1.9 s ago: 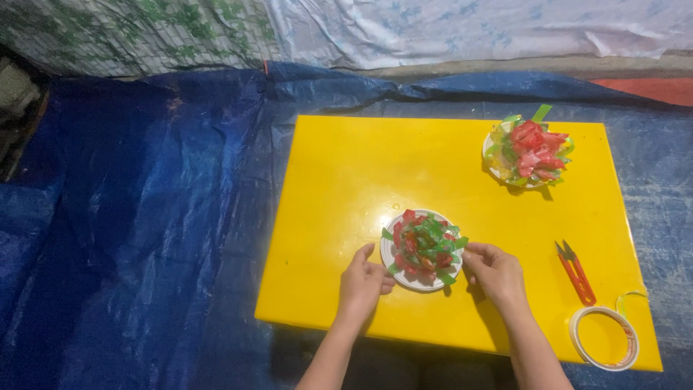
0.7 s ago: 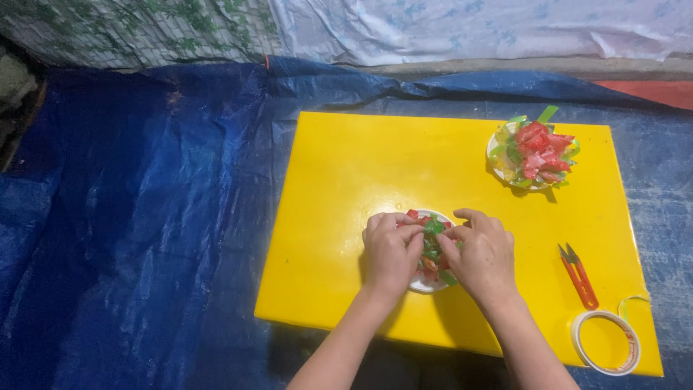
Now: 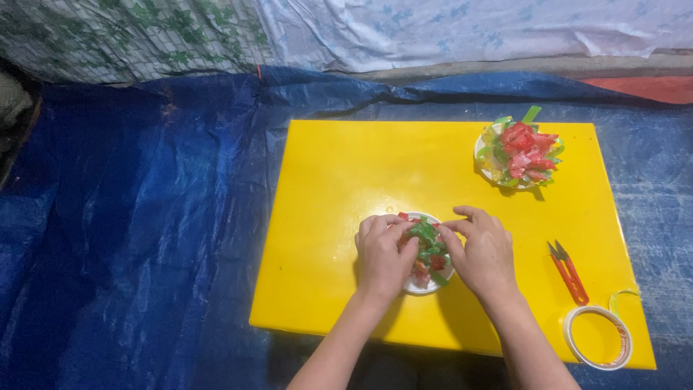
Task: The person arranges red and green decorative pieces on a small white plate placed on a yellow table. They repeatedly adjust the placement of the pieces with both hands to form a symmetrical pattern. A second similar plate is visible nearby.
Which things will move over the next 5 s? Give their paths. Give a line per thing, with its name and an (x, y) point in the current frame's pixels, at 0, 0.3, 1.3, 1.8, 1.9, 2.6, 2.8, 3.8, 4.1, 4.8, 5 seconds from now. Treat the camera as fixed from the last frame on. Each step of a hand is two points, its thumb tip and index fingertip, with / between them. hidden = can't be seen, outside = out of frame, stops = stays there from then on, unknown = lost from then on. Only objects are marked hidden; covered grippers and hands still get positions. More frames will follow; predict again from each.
left hand: (414, 241)/(413, 230) (413, 240)/(414, 233) (418, 247)/(417, 238) (410, 246)/(411, 230) (407, 249)/(408, 237) (434, 259)/(431, 254) (430, 258)/(428, 260) (431, 260)/(424, 259) (407, 254)/(406, 252) (410, 245)/(412, 239) (412, 244)/(412, 239)
right hand: (442, 229)/(444, 231) (438, 234)/(439, 233) (438, 232)/(440, 233) (442, 233)/(439, 228) (452, 248)/(448, 238) (445, 262)/(444, 244) (447, 259)/(445, 246) (440, 262)/(441, 250) (442, 262)/(443, 246) (438, 237)/(438, 235) (436, 236)/(436, 235)

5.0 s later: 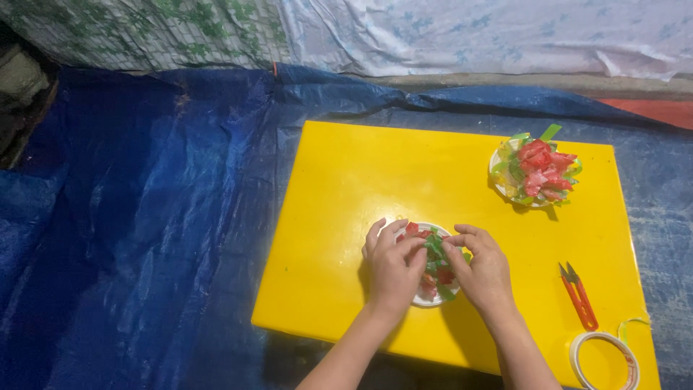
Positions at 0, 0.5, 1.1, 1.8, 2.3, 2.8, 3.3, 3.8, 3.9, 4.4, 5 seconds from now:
white plate with red and green ribbon flower: (429, 264) (429, 262) (431, 252) (431, 255) (428, 247) (427, 246) (427, 245) (429, 249) (430, 251) (431, 261) (435, 263)
left hand: (423, 251)/(423, 245) (393, 239)/(394, 229) (389, 223)/(389, 215) (388, 256)/(387, 244) (389, 246)/(391, 233) (391, 243)/(401, 228) (392, 246)/(399, 229) (398, 253)/(399, 232) (398, 254)/(398, 233) (423, 254)/(425, 240) (428, 249)/(428, 247)
right hand: (446, 245)/(446, 243) (469, 250)/(466, 246) (474, 279)/(472, 274) (475, 243)/(476, 237) (476, 255)/(479, 248) (458, 261)/(463, 253) (459, 260)/(463, 252) (477, 254)/(477, 243) (468, 254)/(469, 243) (455, 249)/(456, 244) (445, 246)/(450, 246)

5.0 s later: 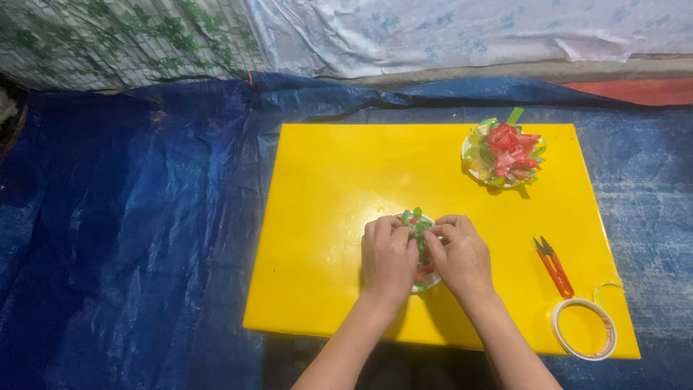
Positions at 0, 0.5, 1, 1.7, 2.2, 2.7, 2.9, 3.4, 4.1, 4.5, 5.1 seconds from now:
left hand: (410, 240)/(410, 238) (413, 237)/(410, 235) (392, 248)/(392, 239) (402, 258)/(399, 237) (404, 249)/(403, 238) (406, 251)/(400, 231) (405, 251)/(400, 233) (366, 243)/(363, 224) (368, 232)/(368, 218) (363, 259)/(362, 241) (379, 257)/(376, 241)
right hand: (427, 236)/(431, 235) (425, 235)/(430, 238) (437, 234)/(439, 233) (430, 236)/(427, 227) (427, 236)/(423, 231) (428, 234)/(425, 227) (427, 235)/(425, 228) (464, 244)/(464, 234) (449, 256)/(451, 253) (452, 233)/(453, 224) (449, 247)/(451, 236)

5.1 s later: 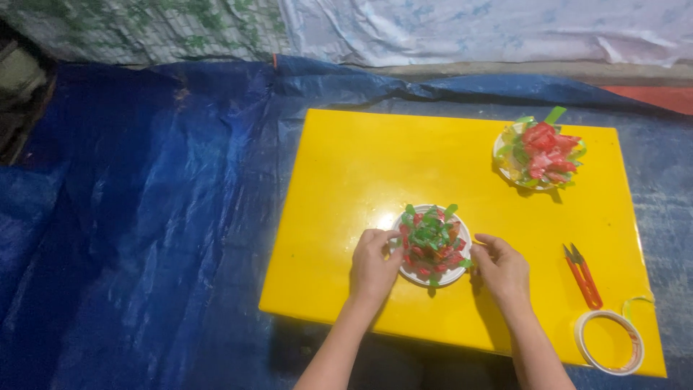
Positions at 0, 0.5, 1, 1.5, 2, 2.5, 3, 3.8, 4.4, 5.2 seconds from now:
white plate with red and green ribbon flower: (431, 245) (432, 246) (430, 253) (430, 264) (432, 258) (431, 242) (433, 226) stops
left hand: (403, 254)/(401, 239) (393, 251)/(394, 240) (391, 235)/(387, 217) (410, 229)/(413, 223) (414, 225)/(417, 219) (412, 210)/(413, 201) (428, 175)/(435, 171) (377, 232)/(379, 218) (385, 246)/(377, 223) (389, 229)/(387, 215)
right hand: (473, 250)/(476, 239) (473, 251)/(475, 238) (477, 243)/(482, 233) (455, 224)/(457, 215) (453, 221)/(452, 216) (469, 238)/(467, 236) (469, 244)/(468, 234) (468, 235)/(467, 236) (464, 235)/(463, 236) (475, 233)/(471, 241)

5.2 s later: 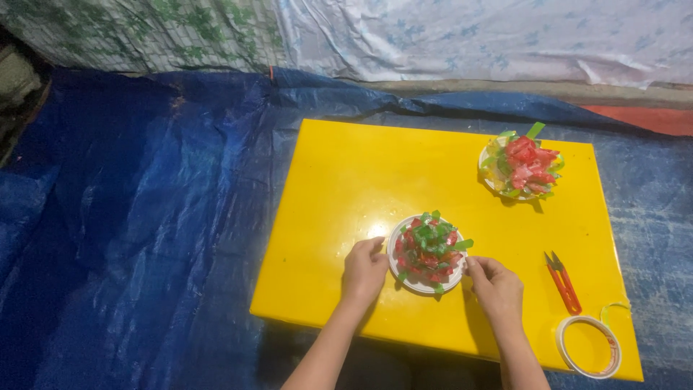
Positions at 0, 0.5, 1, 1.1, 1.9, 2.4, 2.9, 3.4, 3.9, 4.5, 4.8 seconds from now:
white plate with red and green ribbon flower: (428, 255) (424, 256) (415, 262) (416, 262) (420, 269) (422, 279) (423, 276) (418, 274) (407, 266) (415, 250) (416, 242)
left hand: (385, 254)/(383, 239) (385, 236)/(389, 229) (384, 274)/(379, 252) (388, 269)/(385, 247) (384, 250)/(385, 235) (395, 254)/(396, 252) (396, 250)/(395, 247) (369, 264)/(361, 245) (383, 291)/(362, 288) (380, 244)/(350, 224) (379, 215)/(359, 198)
right hand: (470, 258)/(466, 266) (461, 262)/(467, 266) (468, 256)/(471, 253) (467, 263)/(469, 260) (465, 255)/(468, 252) (447, 242)/(449, 238) (444, 244)/(445, 239) (458, 247)/(456, 243) (435, 235)/(432, 235) (451, 261)/(449, 258) (454, 267)/(444, 270)

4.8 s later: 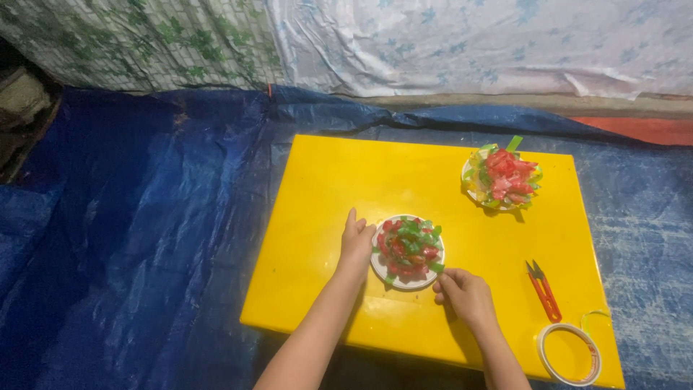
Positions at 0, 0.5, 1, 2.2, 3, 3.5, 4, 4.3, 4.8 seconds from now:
white plate with red and green ribbon flower: (407, 252) (412, 259) (409, 257) (408, 253) (413, 247) (408, 237) (412, 237) (411, 247) (413, 249)
left hand: (371, 226)/(352, 210) (367, 245)/(357, 229) (355, 264)/(345, 242) (379, 241)/(369, 226) (376, 239)/(379, 221) (369, 245)/(366, 234) (380, 245)/(372, 237) (382, 267)/(376, 260) (389, 278)/(384, 272)
right hand: (444, 277)/(436, 280) (458, 265)/(454, 260) (429, 265)/(441, 254) (455, 255)/(456, 251) (453, 252)/(453, 249) (458, 260)/(460, 251) (437, 269)/(449, 260) (448, 270)/(460, 259) (455, 275)/(458, 264)

